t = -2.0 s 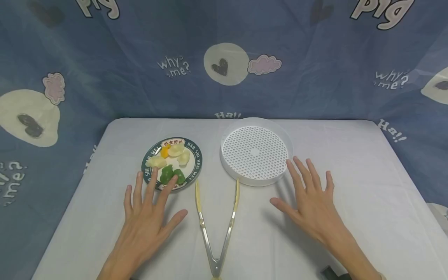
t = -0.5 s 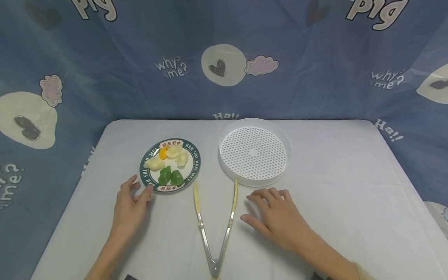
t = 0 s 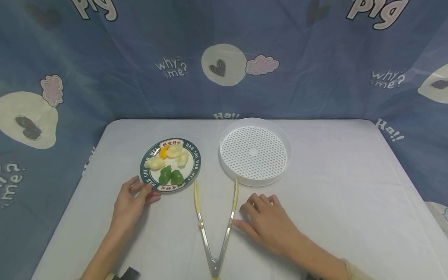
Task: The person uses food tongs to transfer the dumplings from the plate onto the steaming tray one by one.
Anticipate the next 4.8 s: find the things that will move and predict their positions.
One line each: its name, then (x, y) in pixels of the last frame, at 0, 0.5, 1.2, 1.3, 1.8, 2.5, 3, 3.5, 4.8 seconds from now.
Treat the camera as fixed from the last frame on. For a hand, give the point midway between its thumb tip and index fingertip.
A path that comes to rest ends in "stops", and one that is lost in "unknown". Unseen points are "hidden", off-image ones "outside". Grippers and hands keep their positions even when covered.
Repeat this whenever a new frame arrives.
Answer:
metal tongs with yellow tips: (216, 226) (216, 226) (218, 225) (220, 225) (231, 219) (235, 221) (236, 220) (234, 218) (217, 195)
right hand: (233, 217) (230, 225) (231, 219) (232, 218) (238, 209) (235, 222) (234, 222) (234, 219) (214, 197)

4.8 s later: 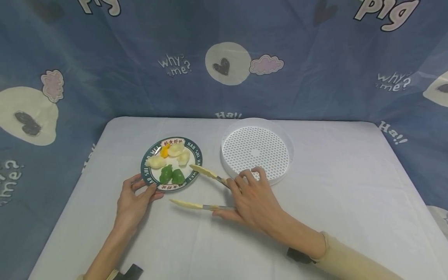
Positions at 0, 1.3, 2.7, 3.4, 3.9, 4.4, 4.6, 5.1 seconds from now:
metal tongs with yellow tips: (219, 196) (207, 185) (210, 180) (219, 172) (231, 163) (250, 155) (257, 153) (263, 153)
green dumpling: (178, 177) (178, 177) (183, 170) (189, 160) (201, 150) (220, 139) (228, 136) (234, 137)
right hand: (216, 197) (206, 188) (208, 181) (216, 177) (229, 170) (246, 160) (253, 157) (258, 158)

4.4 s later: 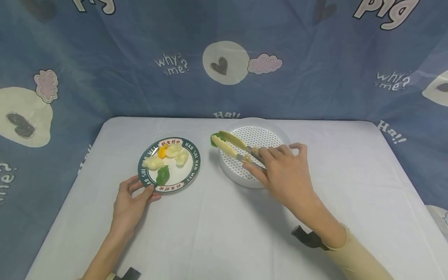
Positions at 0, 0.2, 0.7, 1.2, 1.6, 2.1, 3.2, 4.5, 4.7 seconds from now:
metal tongs with yellow tips: (249, 156) (256, 153) (262, 153) (257, 155) (243, 159) (231, 164) (210, 167) (202, 167) (202, 168)
green dumpling: (218, 139) (226, 136) (232, 137) (229, 152) stops
right hand: (245, 160) (251, 158) (256, 159) (251, 159) (239, 165) (225, 168) (207, 171) (201, 172) (201, 174)

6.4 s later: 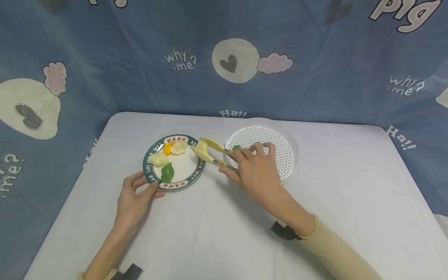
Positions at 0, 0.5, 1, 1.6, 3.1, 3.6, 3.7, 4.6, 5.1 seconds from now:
metal tongs with yellow tips: (225, 159) (242, 150) (257, 146) (264, 144) (252, 149) (242, 154) (238, 156) (212, 169) (204, 177)
white dumpling: (201, 147) (218, 137) (234, 133) (240, 130) (239, 139) stops
right hand: (221, 162) (237, 153) (252, 150) (259, 150) (246, 153) (236, 160) (234, 162) (209, 177) (201, 184)

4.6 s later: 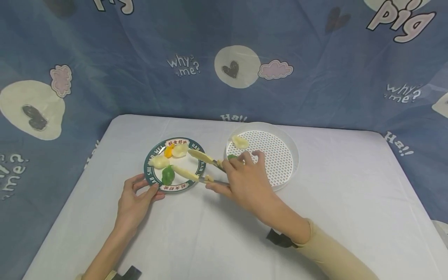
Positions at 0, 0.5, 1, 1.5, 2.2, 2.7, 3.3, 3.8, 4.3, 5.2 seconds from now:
metal tongs with yellow tips: (214, 172) (204, 179) (196, 182) (195, 182) (198, 179) (208, 175) (224, 167) (239, 160) (256, 157) (270, 156)
green dumpling: (168, 175) (168, 175) (168, 175) (168, 175) (171, 170) (179, 163) (195, 153) (209, 145) (228, 138) (242, 138)
right hand: (210, 179) (202, 186) (193, 188) (194, 188) (197, 185) (205, 181) (219, 171) (233, 165) (251, 160) (264, 160)

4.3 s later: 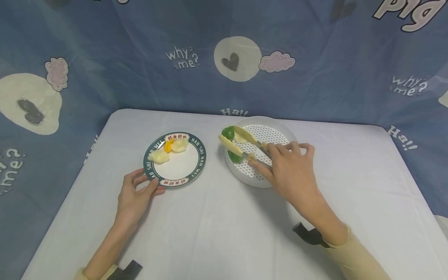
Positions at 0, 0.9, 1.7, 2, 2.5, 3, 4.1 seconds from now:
metal tongs with yellow tips: (257, 152) (271, 151) (268, 151) (252, 152) (231, 156) (214, 157) (202, 154)
green dumpling: (228, 133) (243, 133) (256, 155) stops
right hand: (251, 155) (265, 155) (260, 154) (245, 154) (225, 161) (210, 163) (198, 159)

